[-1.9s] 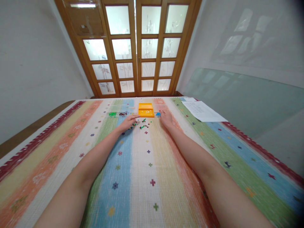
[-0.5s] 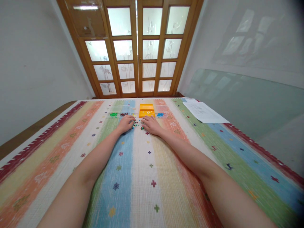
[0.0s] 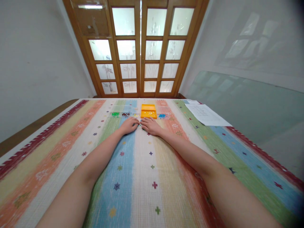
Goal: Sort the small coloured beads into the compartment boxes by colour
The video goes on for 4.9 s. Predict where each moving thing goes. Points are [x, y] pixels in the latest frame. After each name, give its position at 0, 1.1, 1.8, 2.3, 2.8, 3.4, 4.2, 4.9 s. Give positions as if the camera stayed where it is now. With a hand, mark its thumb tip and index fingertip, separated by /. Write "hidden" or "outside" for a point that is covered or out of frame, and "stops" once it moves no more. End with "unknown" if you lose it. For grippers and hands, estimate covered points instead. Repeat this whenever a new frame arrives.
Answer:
left hand: [137, 125]/[140, 125] [138, 123]/[141, 124] [139, 124]/[142, 124] [139, 124]/[142, 123] [132, 116]/[136, 115] [123, 113]/[126, 112] [133, 126]/[135, 126] [135, 126]/[137, 127]
right hand: [142, 127]/[139, 123] [162, 114]/[160, 117] [155, 116]/[153, 117] [152, 118]/[150, 120] [152, 119]/[150, 119] [149, 121]/[147, 120] [141, 130]/[139, 129] [141, 132]/[139, 131]

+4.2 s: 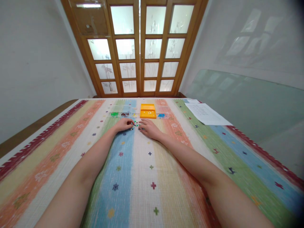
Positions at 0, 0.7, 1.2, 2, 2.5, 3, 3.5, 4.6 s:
left hand: [133, 126]/[134, 126] [134, 126]/[136, 127] [133, 127]/[136, 127] [134, 126]/[135, 126] [139, 119]/[139, 118] [142, 114]/[143, 113] [137, 122]/[139, 122] [136, 125]/[138, 126]
right hand: [140, 131]/[138, 130] [140, 132]/[138, 131] [141, 129]/[140, 129] [167, 114]/[164, 113] [162, 115]/[160, 115] [159, 116]/[157, 116] [144, 128]/[142, 129] [156, 117]/[154, 117]

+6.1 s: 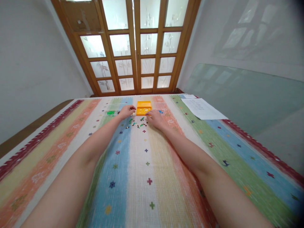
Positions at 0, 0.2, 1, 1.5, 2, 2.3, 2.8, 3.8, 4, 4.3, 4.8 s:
left hand: [134, 111]/[136, 111] [130, 115]/[133, 114] [132, 124]/[133, 125] [132, 125]/[132, 126] [132, 122]/[132, 122] [132, 121]/[133, 122] [133, 118]/[133, 119] [130, 122]/[130, 123] [128, 128]/[131, 126] [130, 125]/[131, 125] [133, 123]/[135, 123]
right hand: [147, 116]/[145, 116] [137, 126]/[133, 123] [138, 127]/[136, 127] [139, 126]/[139, 126] [146, 117]/[145, 117] [159, 109]/[158, 110] [161, 109]/[160, 110] [143, 120]/[143, 121] [142, 121]/[142, 123] stops

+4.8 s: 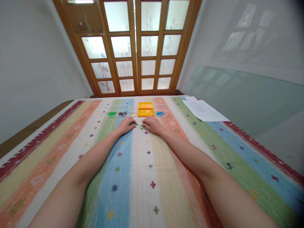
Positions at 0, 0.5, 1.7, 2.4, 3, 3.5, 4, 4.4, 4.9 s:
left hand: [135, 125]/[136, 125] [134, 125]/[135, 125] [140, 129]/[141, 129] [139, 129]/[139, 130] [135, 125]/[136, 126] [135, 126]/[137, 126] [134, 125]/[135, 126] stops
right hand: [143, 124]/[143, 125] [140, 129]/[137, 128] [150, 113]/[149, 114] [143, 127]/[141, 128] [144, 122]/[143, 123] [161, 111]/[159, 110] [140, 125]/[138, 124] [140, 126]/[139, 126] [142, 126]/[140, 127]

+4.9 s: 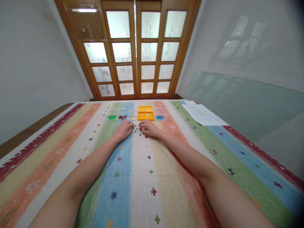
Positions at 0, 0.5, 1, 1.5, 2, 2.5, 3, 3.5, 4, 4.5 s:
left hand: [133, 129]/[134, 129] [134, 129]/[135, 130] [134, 129]/[136, 130] [130, 127]/[132, 127] [129, 127]/[131, 127] [126, 127]/[126, 130] [127, 126]/[127, 128] [131, 129]/[132, 129] [133, 129]/[133, 130] [137, 131]/[138, 127]
right hand: [142, 130]/[140, 131] [143, 131]/[140, 131] [142, 130]/[141, 131] [157, 115]/[156, 115] [160, 116]/[160, 117] [161, 116]/[159, 116] [141, 130]/[141, 131] [141, 131]/[141, 131] [151, 119]/[150, 119] [151, 120]/[148, 116]

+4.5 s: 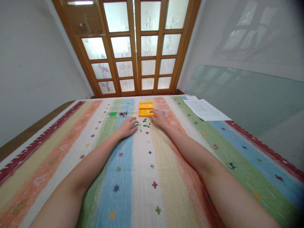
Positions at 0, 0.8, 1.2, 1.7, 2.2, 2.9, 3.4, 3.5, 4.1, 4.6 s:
small green bead: hidden hidden hidden hidden hidden hidden [129, 120] [127, 117] [118, 114] hidden
left hand: [137, 128]/[139, 124] [140, 132]/[139, 121] [133, 130]/[130, 119] [128, 128]/[124, 120] [123, 126]/[119, 120] [130, 125]/[130, 122] [129, 121]/[130, 121] [126, 119]/[127, 119] [119, 114]/[119, 113] [132, 122]/[134, 122]
right hand: [152, 116]/[149, 113] [151, 124]/[148, 121] [163, 121]/[162, 121] [168, 120]/[169, 117] [167, 120]/[169, 116] [158, 122]/[158, 122] [150, 122]/[150, 122] stops

